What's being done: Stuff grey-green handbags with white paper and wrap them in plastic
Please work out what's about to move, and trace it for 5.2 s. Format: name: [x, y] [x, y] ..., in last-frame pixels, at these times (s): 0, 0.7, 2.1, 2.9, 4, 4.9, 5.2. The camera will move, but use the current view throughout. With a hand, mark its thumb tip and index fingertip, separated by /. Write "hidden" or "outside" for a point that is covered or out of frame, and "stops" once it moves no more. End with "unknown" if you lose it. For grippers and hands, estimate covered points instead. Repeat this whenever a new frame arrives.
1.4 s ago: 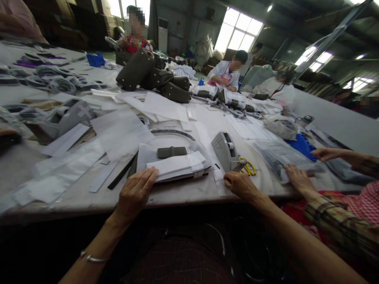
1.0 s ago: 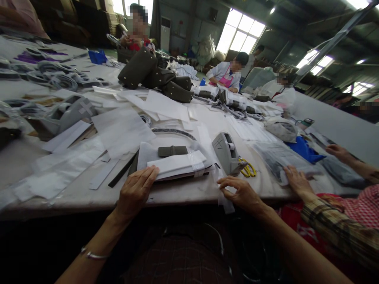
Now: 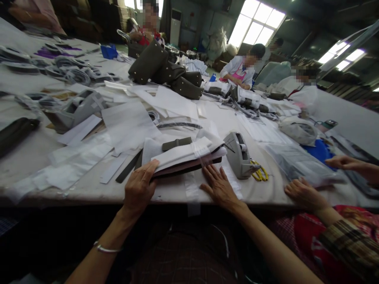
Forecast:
grey-green handbag with white paper wrapping: [181, 154] [178, 147] [191, 167] [192, 166] [187, 164] [190, 160] [193, 156]
thin white paper strip: [192, 192] [189, 202] hidden hidden hidden [177, 210] [180, 203]
left hand: [151, 175]/[159, 161] [151, 171]/[148, 159] [167, 185]/[176, 176] [168, 185]/[178, 174] [170, 183]/[178, 173] [168, 177]/[174, 165] [163, 175]/[172, 162]
right hand: [200, 185]/[200, 168] [176, 183]/[180, 162] [187, 150]/[185, 149] [188, 140]/[190, 140] [171, 140]/[172, 136] [173, 177]/[168, 181] [188, 209]/[183, 201]

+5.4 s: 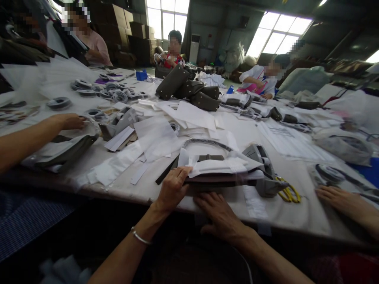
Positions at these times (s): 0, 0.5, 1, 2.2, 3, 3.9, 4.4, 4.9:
grey-green handbag with white paper wrapping: [213, 166] [213, 166] [210, 171] [204, 169] [206, 170] [208, 171] [208, 171] [206, 169]
thin white paper strip: [201, 215] [194, 211] [185, 207] [185, 207] [185, 207] [185, 209] [188, 204] [188, 183]
left hand: [183, 181]/[193, 169] [185, 181]/[194, 173] [188, 184]/[194, 177] [187, 183]/[194, 179] [187, 184]/[195, 179] [187, 187]/[192, 187] [188, 189]/[191, 189] [191, 191]/[192, 185]
right hand: [203, 225]/[196, 200] [183, 208]/[180, 209] [205, 160]/[203, 157] [195, 161]/[189, 163] [195, 166]/[190, 160] [191, 215]/[184, 217] [190, 205]/[186, 206] [190, 180]/[189, 184]

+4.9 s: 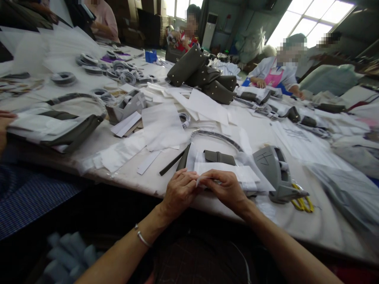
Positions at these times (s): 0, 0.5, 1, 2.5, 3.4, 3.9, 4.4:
thin white paper strip: [201, 181] [210, 192] [214, 198] [206, 169] [202, 168] [205, 169] [206, 168]
left hand: [201, 188]/[202, 183] [198, 185]/[203, 185] [204, 187]/[210, 185] [203, 170]/[201, 173] [207, 186]/[211, 177] [205, 187]/[210, 177] [201, 186]/[210, 177]
right hand: [203, 178]/[200, 182] [210, 190]/[200, 181] [212, 191]/[206, 183] [206, 168]/[208, 173] [200, 164]/[202, 166] [242, 156]/[242, 157] [298, 179]/[295, 186]

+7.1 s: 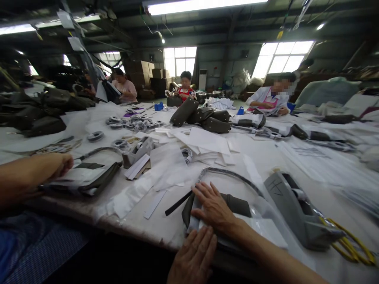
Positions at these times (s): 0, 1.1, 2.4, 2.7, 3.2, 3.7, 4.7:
grey-green handbag with white paper wrapping: [228, 219] [230, 215] [233, 217] [233, 218] [228, 213] [228, 220] [223, 210]
thin white paper strip: [194, 225] [194, 223] [206, 227] [207, 228] [209, 220] [213, 231] hidden
coiled strap in plastic wrap: [187, 154] [187, 154] [218, 176] [218, 181] [213, 182] [217, 185] [219, 185]
left hand: [212, 262]/[217, 239] [166, 156]/[162, 159] [208, 176]/[215, 177] [201, 171]/[206, 165] [201, 177]/[205, 169] [197, 182]/[203, 176] [213, 177]/[211, 172]
right hand: [193, 204]/[193, 184] [192, 210]/[190, 190] [191, 209]/[190, 189] [192, 207]/[191, 188] [217, 179]/[205, 176] [218, 177]/[215, 172] [195, 160]/[195, 158]

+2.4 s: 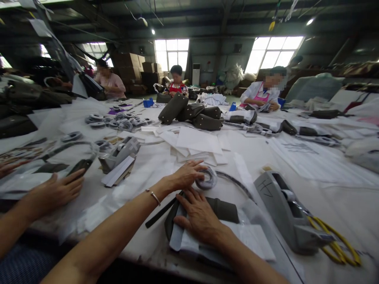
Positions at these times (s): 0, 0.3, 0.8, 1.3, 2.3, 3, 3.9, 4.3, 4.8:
grey-green handbag with white paper wrapping: [220, 225] [220, 226] [214, 219] [213, 225] [207, 214] [209, 198] [211, 214] [212, 222] [212, 222]
thin white paper strip: [189, 241] [190, 242] [194, 231] [199, 243] hidden hidden hidden hidden [198, 241]
coiled strap in plastic wrap: [206, 178] [206, 184] [201, 185] [206, 187] [208, 187] [208, 189] [204, 187] stops
large translucent white sheet: [160, 164] [160, 164] [160, 164] [160, 164] [160, 164] [181, 148] [178, 145] stops
small brown cardboard strip: hidden hidden hidden hidden hidden hidden [141, 157] [165, 135] [192, 168]
left hand: [196, 179]/[202, 180] [189, 173]/[194, 166] [188, 180]/[193, 171] [184, 186]/[191, 178] [201, 180]/[200, 174] [204, 183]/[203, 176] [110, 187]/[119, 186] unknown
right hand: [174, 220]/[175, 196] [175, 218]/[176, 194] [204, 182]/[193, 179] [207, 179]/[204, 173] [182, 161]/[183, 159] [186, 135]/[188, 126] [144, 155]/[142, 156] [162, 131]/[164, 133] [205, 149]/[201, 164]

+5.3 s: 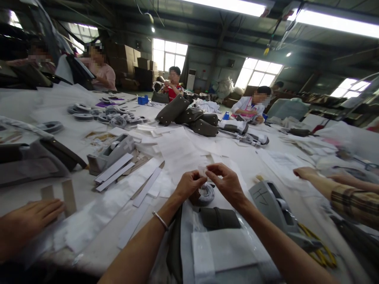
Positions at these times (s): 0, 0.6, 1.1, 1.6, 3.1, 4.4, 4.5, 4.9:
thin white paper strip: [203, 252] [203, 252] [203, 252] [203, 252] [207, 259] [204, 253] stops
coiled strap in plastic wrap: [205, 192] [205, 192] [205, 192] [203, 191] [194, 198] hidden hidden hidden
small brown cardboard strip: [197, 189] [195, 188] [194, 191] [209, 192] [195, 202] [188, 189] [187, 190] hidden
left hand: [207, 178]/[202, 183] [202, 172]/[201, 175] [195, 170]/[194, 177] [202, 174]/[200, 164] [181, 196]/[187, 191] [179, 183]/[178, 184] stops
right hand: [208, 171]/[208, 169] [198, 175]/[201, 178] [205, 176]/[204, 180] [214, 169]/[209, 175] [190, 199]/[190, 198] [187, 189]/[187, 189] [184, 186]/[184, 186] [176, 193]/[178, 186]

